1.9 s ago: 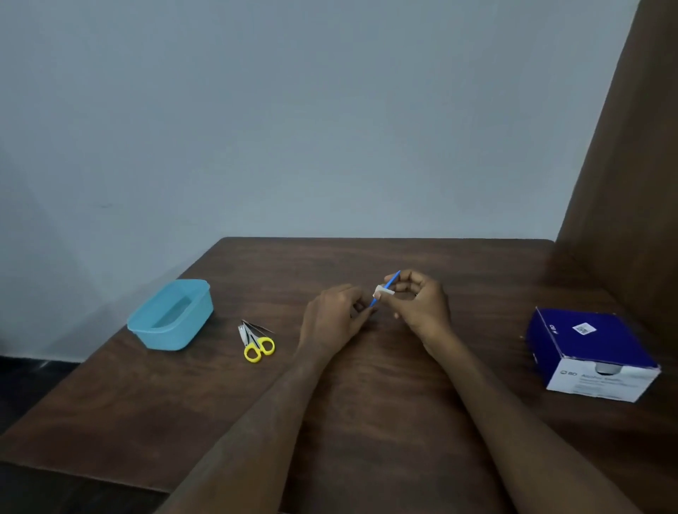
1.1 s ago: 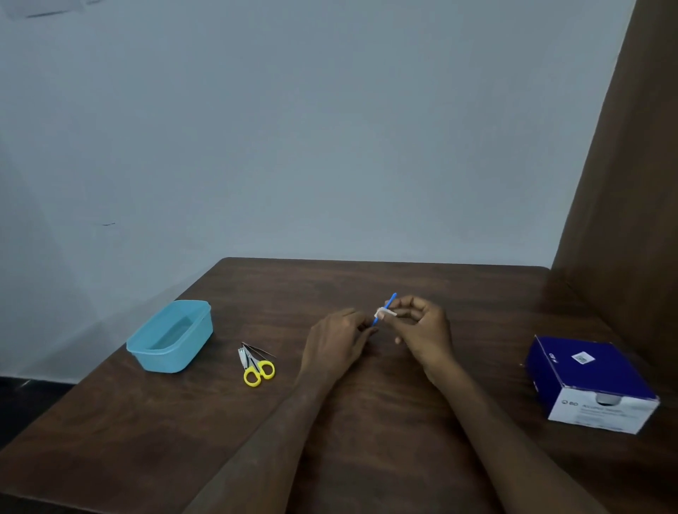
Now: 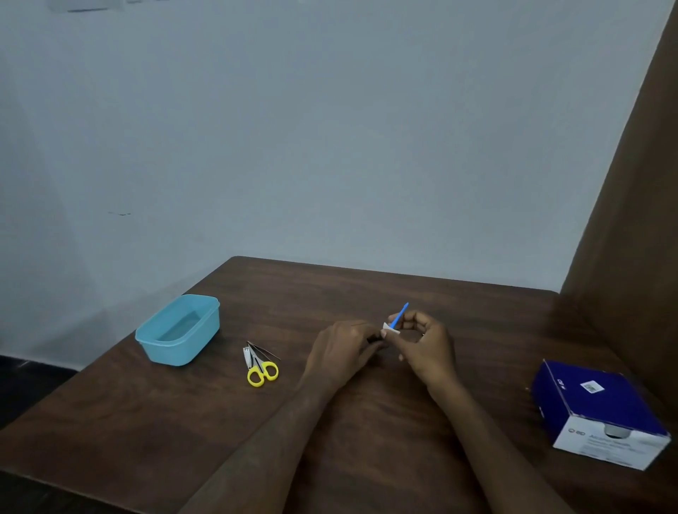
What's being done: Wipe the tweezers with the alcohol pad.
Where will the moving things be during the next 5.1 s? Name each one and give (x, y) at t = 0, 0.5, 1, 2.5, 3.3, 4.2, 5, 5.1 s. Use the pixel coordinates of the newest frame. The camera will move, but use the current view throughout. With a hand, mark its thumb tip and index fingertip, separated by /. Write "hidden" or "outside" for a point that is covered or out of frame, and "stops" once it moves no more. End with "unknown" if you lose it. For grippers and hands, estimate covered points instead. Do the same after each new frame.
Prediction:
thin blue stick tool: (398, 317) (392, 328) (394, 327) (393, 322) (389, 329) (391, 320) (396, 318) (397, 319)
white alcohol pad: (391, 329) (400, 313) (409, 309) (408, 303) (402, 320) (411, 311) (387, 327) (388, 327)
left hand: (383, 336)/(380, 330) (379, 345)/(370, 341) (381, 337)/(372, 336) (383, 338)/(377, 337) (385, 343)/(366, 346) (373, 327)/(372, 332) (378, 339)/(369, 343) (379, 339)/(368, 342)
right hand: (382, 331)/(390, 326) (398, 310)/(391, 321) (409, 304)/(400, 316) (411, 299)/(389, 316) (404, 308)/(393, 317) (414, 304)/(422, 305) (378, 328)/(382, 326) (378, 325)/(384, 325)

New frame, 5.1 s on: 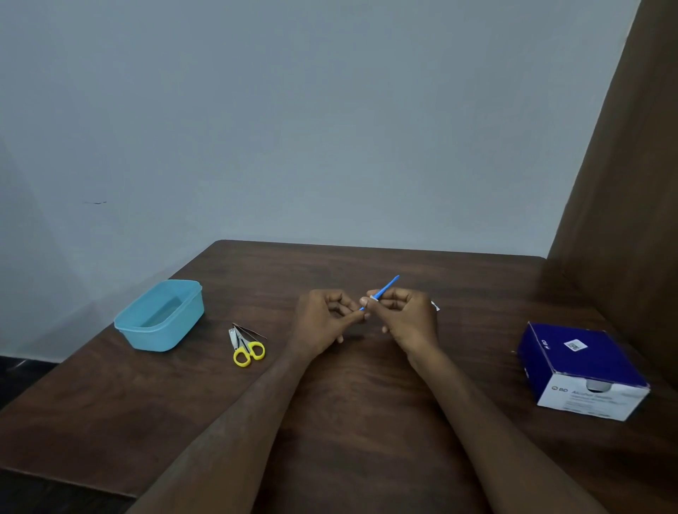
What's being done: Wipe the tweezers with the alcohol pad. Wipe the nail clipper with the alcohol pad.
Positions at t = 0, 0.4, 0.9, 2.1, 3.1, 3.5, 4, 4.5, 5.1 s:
thin blue stick tool: (382, 291) (378, 295) (384, 286) (298, 275) hidden hidden hidden hidden hidden
white alcohol pad: (374, 300) (392, 287) (374, 299) (351, 315) (250, 336) (258, 323) (266, 324) (262, 325) (267, 324)
left hand: (366, 312)/(355, 316) (366, 304)/(365, 310) (362, 298)/(359, 318) (300, 266)/(293, 280) (168, 292)/(145, 290) (170, 307)/(161, 292) (216, 306)/(204, 303) (228, 323)/(219, 328) (244, 325)/(259, 315)
right hand: (364, 298)/(370, 298) (393, 276)/(400, 280) (375, 293)/(379, 297) (353, 306)/(351, 310) (252, 336)/(247, 324) (260, 322)/(258, 324) (266, 322)/(264, 326) (264, 323)/(261, 327) (268, 319)/(267, 327)

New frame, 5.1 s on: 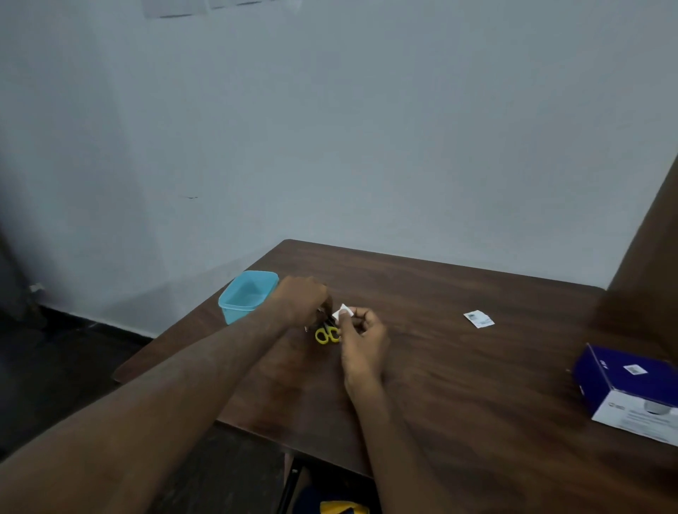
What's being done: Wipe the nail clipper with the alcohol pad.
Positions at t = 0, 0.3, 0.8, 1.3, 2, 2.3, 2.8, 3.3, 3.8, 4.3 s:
white alcohol pad: (342, 314) (345, 311) (386, 295) (423, 295) (441, 282) (440, 278) (435, 278) (432, 283) (433, 284) (439, 281)
metal tweezers: (328, 319) (327, 316) (380, 290) (421, 284) (431, 292) (423, 285) (433, 279) stops
left hand: (318, 313)/(330, 307) (317, 308)/(321, 308) (373, 301)/(373, 299) (412, 292)/(418, 289) (423, 301)/(425, 293) (412, 291)/(414, 291) (420, 291)/(422, 291) (420, 294)/(421, 295) (418, 294)/(418, 293) (421, 296)/(422, 298)
right hand: (343, 310)/(342, 316) (346, 308)/(345, 314) (386, 294)/(386, 296) (418, 294)/(422, 293) (439, 283)/(444, 285) (437, 280)/(445, 285) (432, 279)/(434, 284) (430, 283)/(435, 289) (429, 285)/(432, 286) (437, 280)/(431, 286)

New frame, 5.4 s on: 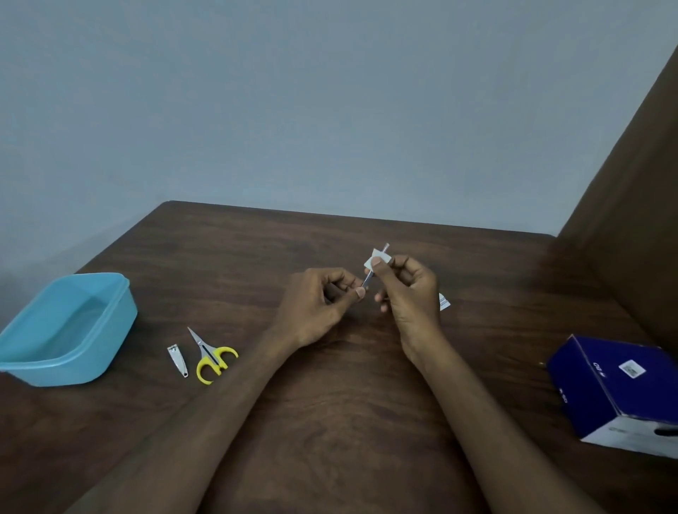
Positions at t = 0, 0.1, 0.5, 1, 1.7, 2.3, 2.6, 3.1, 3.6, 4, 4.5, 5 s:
white alcohol pad: (377, 261) (386, 252) (392, 251) (391, 253) (405, 246) (360, 279) (359, 279) (370, 270) (415, 252) (392, 256) (377, 266) (385, 261)
right hand: (378, 260)/(376, 270) (384, 253)/(378, 272) (391, 250)/(383, 273) (378, 260)/(388, 272) (413, 245)/(415, 255) (362, 275)/(369, 273) (361, 272)/(369, 274) (374, 261)/(378, 267) (419, 249)/(418, 256) (397, 255)/(399, 254) (378, 265)/(381, 266) (386, 266)/(388, 260)

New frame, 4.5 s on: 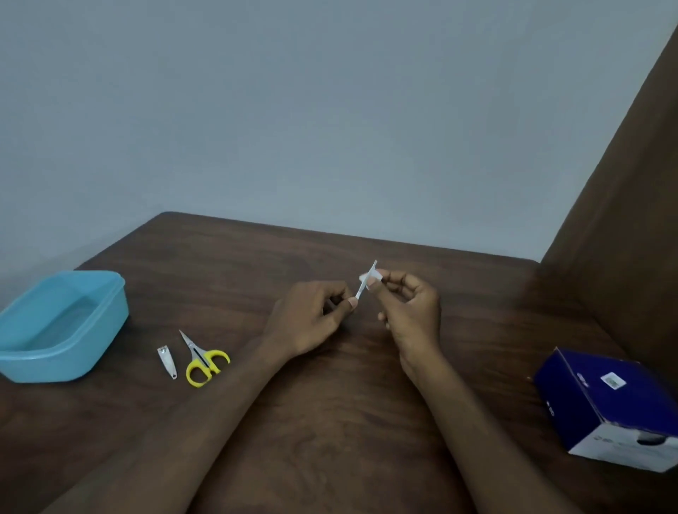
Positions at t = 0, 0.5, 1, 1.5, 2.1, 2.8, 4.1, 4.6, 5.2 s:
white alcohol pad: (371, 278) (379, 273) (366, 284) (370, 276) (382, 266) (362, 283) (363, 287) (388, 270) (374, 281)
metal tweezers: (366, 281) (369, 286) (366, 280) (369, 274) (372, 284) (366, 276) (369, 279) (374, 293) (368, 286)
right hand: (372, 277)/(375, 278) (380, 278)/(382, 272) (366, 286)/(367, 283) (374, 278)/(374, 276) (387, 269)/(389, 268) (367, 283)/(364, 284) (367, 289)/(367, 295) (391, 273)/(391, 278) (375, 281)/(381, 284)

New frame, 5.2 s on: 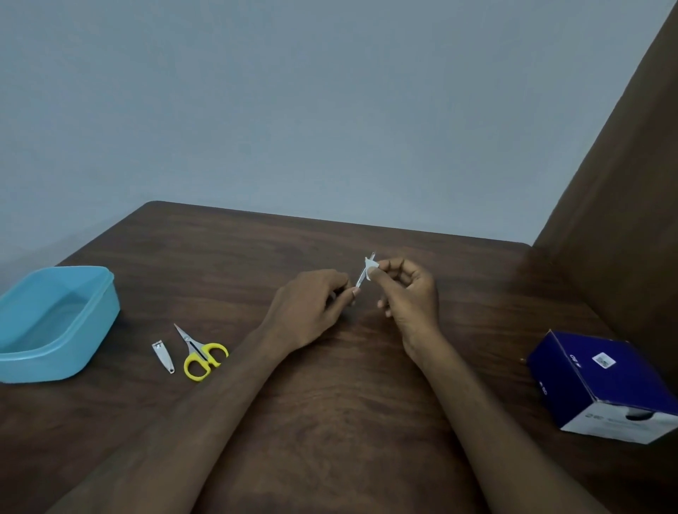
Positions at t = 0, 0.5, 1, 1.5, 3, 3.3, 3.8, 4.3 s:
right hand: (372, 267)/(378, 270) (374, 268)/(380, 271) (375, 266)/(382, 271) (373, 266)/(381, 273) (380, 269)/(395, 269) (372, 276)/(381, 271) (373, 272)/(375, 267) (363, 280)/(367, 279)

